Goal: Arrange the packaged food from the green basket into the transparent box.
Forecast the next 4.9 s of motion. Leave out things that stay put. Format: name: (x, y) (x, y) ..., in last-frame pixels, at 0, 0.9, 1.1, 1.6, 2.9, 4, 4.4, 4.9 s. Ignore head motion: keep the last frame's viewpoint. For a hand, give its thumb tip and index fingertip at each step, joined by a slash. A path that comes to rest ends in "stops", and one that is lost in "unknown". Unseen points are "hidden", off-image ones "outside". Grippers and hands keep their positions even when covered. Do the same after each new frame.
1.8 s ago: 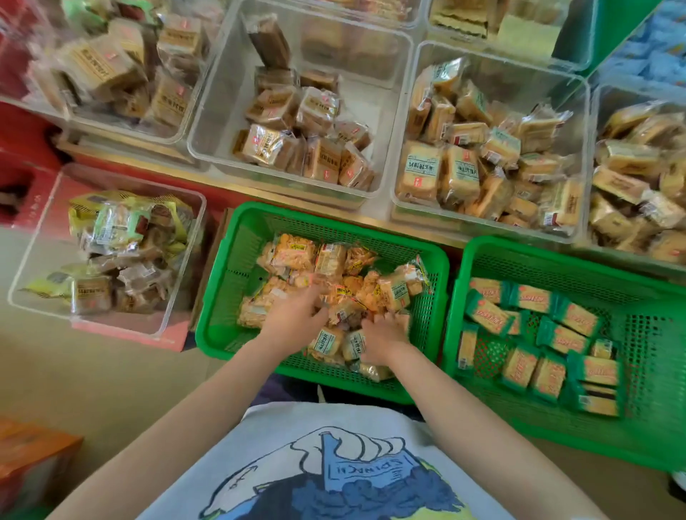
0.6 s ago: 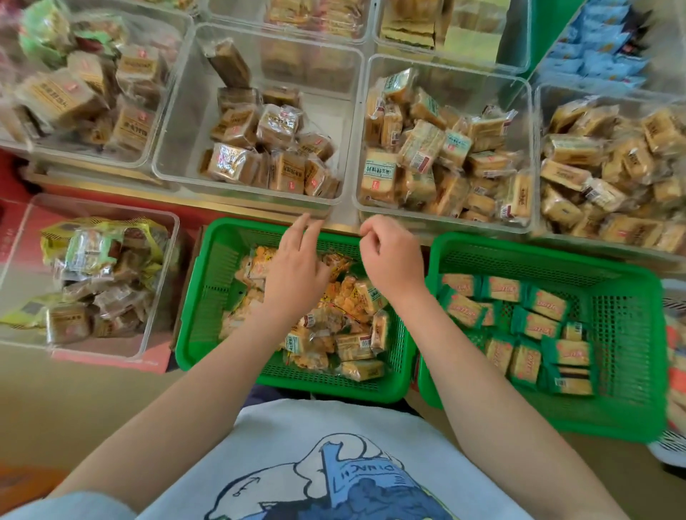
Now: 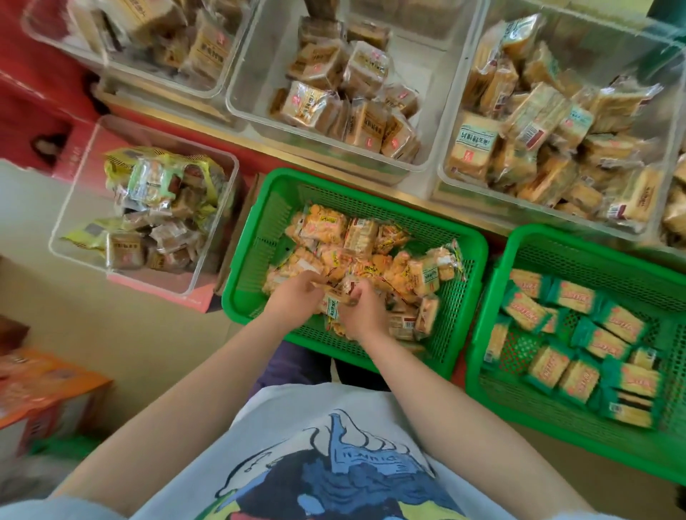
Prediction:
tan snack packet with teal label: (334, 306) (618, 110) (607, 102) (609, 120) stops
tan snack packet with teal label: (427, 316) (427, 316) (427, 316) hidden (518, 190) (518, 121) stops
tan snack packet with barcode: (402, 352) (402, 352) (402, 352) (402, 352) (402, 352) (391, 346) (407, 309) (483, 229)
left hand: (319, 287)/(323, 280) (462, 192)/(448, 138) (440, 226)/(441, 155) (413, 247)/(414, 184) (470, 179)/(450, 157) (370, 315)/(369, 295) (393, 294)/(391, 282) (468, 206)/(458, 206)
right hand: (345, 303)/(352, 299) (588, 127)/(623, 115) (536, 142)/(548, 141) (424, 288)/(422, 300) (505, 207)/(538, 174) (384, 345)/(403, 309) (412, 284)/(394, 296) (496, 241)/(480, 249)

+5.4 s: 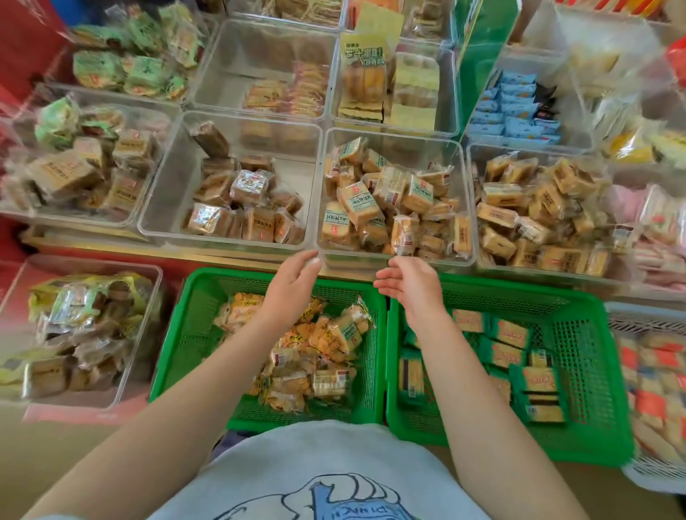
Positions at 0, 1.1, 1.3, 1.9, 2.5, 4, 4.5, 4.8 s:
tan snack packet with teal label: (345, 333) (315, 319) (327, 302) (362, 185) (377, 155) hidden hidden hidden
tan snack packet with teal label: hidden hidden hidden (280, 355) (280, 355) (277, 349) (368, 182) (367, 196)
left hand: (316, 260)/(318, 250) (287, 333)/(290, 329) (312, 303)/(309, 298) (334, 246)/(317, 214) (329, 240)/(315, 207) (243, 333)/(251, 331) (280, 270)/(277, 233) (269, 288)/(263, 241)
right hand: (393, 264)/(387, 265) (308, 336)/(326, 323) (316, 324)/(339, 305) (358, 205)/(360, 176) (358, 186)/(364, 176) (269, 358)/(278, 348) (357, 199)/(363, 173) (339, 230)/(342, 213)

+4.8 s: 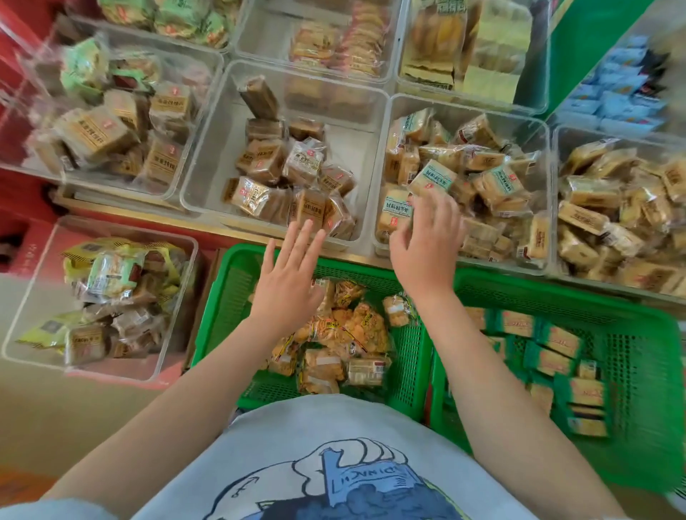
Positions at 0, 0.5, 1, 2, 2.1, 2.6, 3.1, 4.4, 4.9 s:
tan snack packet with barcode: (367, 372) (355, 374) (389, 257) (454, 157) (454, 157) (454, 157) (454, 157) hidden hidden
tan snack packet in clear wrap: (323, 295) hidden hidden (316, 294) (313, 294) (316, 295) (440, 211) hidden hidden
left hand: (319, 282)/(317, 230) (322, 288)/(316, 232) (325, 292)/(316, 231) (269, 276)/(272, 222) (268, 277)/(272, 222) (275, 277)/(270, 221) (364, 276)/(366, 222) (215, 264)/(226, 255) (46, 290)/(65, 286)
right hand: (406, 227)/(410, 206) (361, 380)/(360, 341) (397, 264)/(404, 256) (313, 304)/(323, 286) (304, 305)/(316, 279) (325, 290)/(319, 285) (439, 216)/(427, 209) (257, 296)/(258, 286) (100, 315)/(151, 279)

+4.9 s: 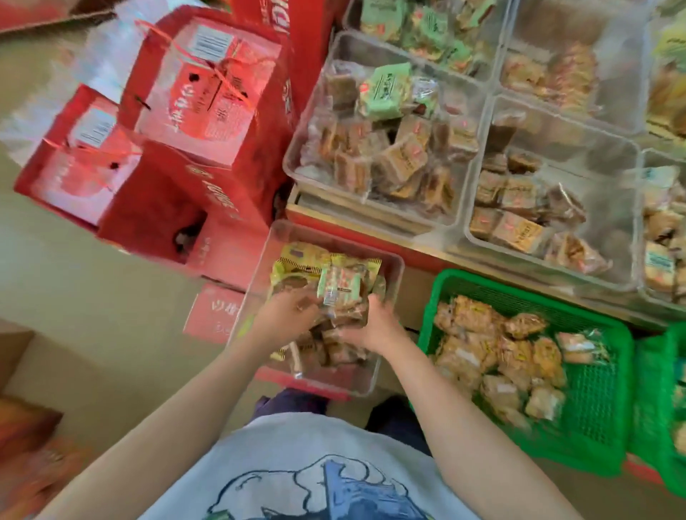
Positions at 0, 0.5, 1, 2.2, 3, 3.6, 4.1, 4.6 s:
brown snack packet with red logo: (349, 313) (410, 315) (559, 229) (551, 187) hidden hidden hidden hidden
brown snack packet in clear wrap: (402, 161) (402, 161) (402, 161) (441, 155) (379, 159) (464, 173) (541, 190) (536, 178)
left hand: (316, 305)/(320, 300) (395, 303)/(389, 284) (453, 254)/(438, 209) (443, 174)/(429, 139) (377, 187)/(363, 172) (464, 179)/(443, 134) (414, 194)/(409, 156) (414, 203)/(412, 150)
right hand: (339, 330)/(369, 296) (417, 296)/(392, 306) (552, 233)/(538, 239) (499, 201)/(486, 204) (506, 212)/(500, 208) (473, 180)/(464, 178) (528, 206)/(537, 177) (503, 203)/(512, 184)

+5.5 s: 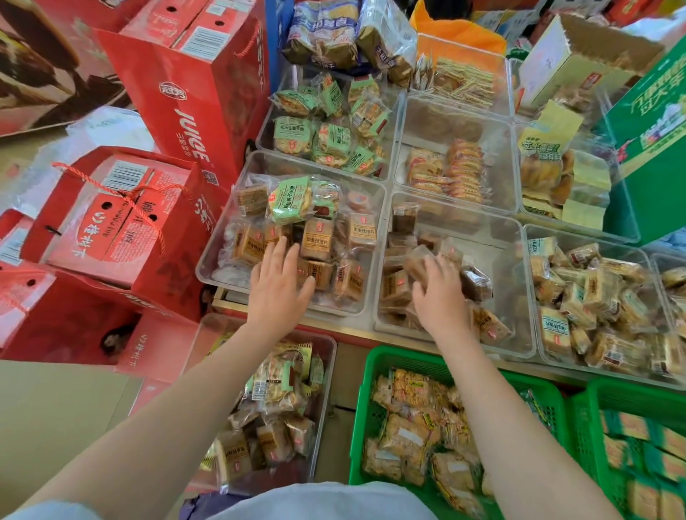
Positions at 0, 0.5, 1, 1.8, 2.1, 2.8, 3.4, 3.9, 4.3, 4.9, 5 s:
brown snack packet with red logo: (363, 229) (361, 228) (403, 219) (397, 235) stops
brown snack packet with red logo: (349, 280) (349, 280) (349, 280) (345, 279) (347, 275) (371, 282) (394, 288) (394, 288) hidden hidden hidden
brown snack packet in clear wrap: (316, 274) (316, 274) (316, 274) (316, 274) (316, 274) (316, 274) (314, 276) (427, 261) (415, 271) hidden hidden
brown snack packet with red logo: (317, 238) (317, 238) (317, 238) (317, 238) (317, 238) (317, 238) (317, 238) (317, 238) (317, 238) (358, 256) (391, 269)
left hand: (310, 275)/(292, 241) (315, 296)/(296, 262) (315, 297)/(300, 259) (316, 296)/(300, 259) (315, 296)/(299, 259) (315, 296)/(299, 258) (316, 297)/(296, 254) (317, 298)/(301, 259) (316, 297)/(306, 263) (314, 295)/(303, 263) (334, 304)/(325, 270)
right hand: (420, 279)/(429, 251) (370, 235)/(380, 220) (403, 232)/(412, 224) (323, 292)/(351, 254) (334, 292)/(353, 252) (371, 246)/(373, 231) (318, 273)/(334, 267) (415, 285)/(420, 251) (348, 258)/(350, 243) (365, 254)/(373, 260) (409, 263)/(403, 278)

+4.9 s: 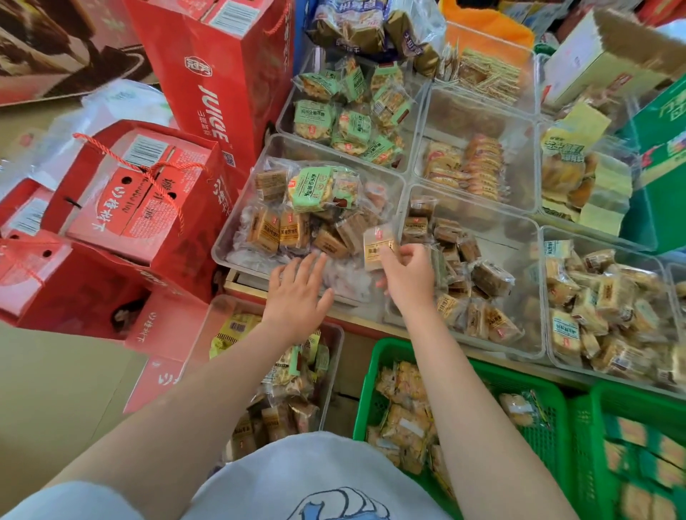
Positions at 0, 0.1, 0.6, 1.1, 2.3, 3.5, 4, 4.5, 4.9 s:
brown snack packet with red logo: (378, 248) (411, 262) (486, 267) hidden hidden hidden hidden hidden hidden
brown snack packet in clear wrap: (330, 242) (330, 242) (330, 242) (330, 242) (330, 242) (330, 242) (330, 242) (329, 239) (412, 247)
brown snack packet in clear wrap: (355, 231) (355, 231) (355, 231) (355, 231) (440, 277) hidden hidden hidden hidden
left hand: (329, 284)/(320, 251) (348, 294)/(341, 259) (393, 324)/(387, 279) (354, 294)/(345, 260) (379, 313)/(371, 275) (390, 322)/(381, 274) (331, 288)/(320, 258) (330, 285)/(321, 255) (382, 308)/(376, 272)
right hand: (384, 246)/(391, 253) (428, 257)/(421, 272) (484, 285)/(490, 278) (408, 284)/(414, 266) (446, 275)/(460, 262) (414, 300)/(409, 285) (387, 264)/(382, 268) (320, 247)/(342, 238) (403, 248)/(422, 236)

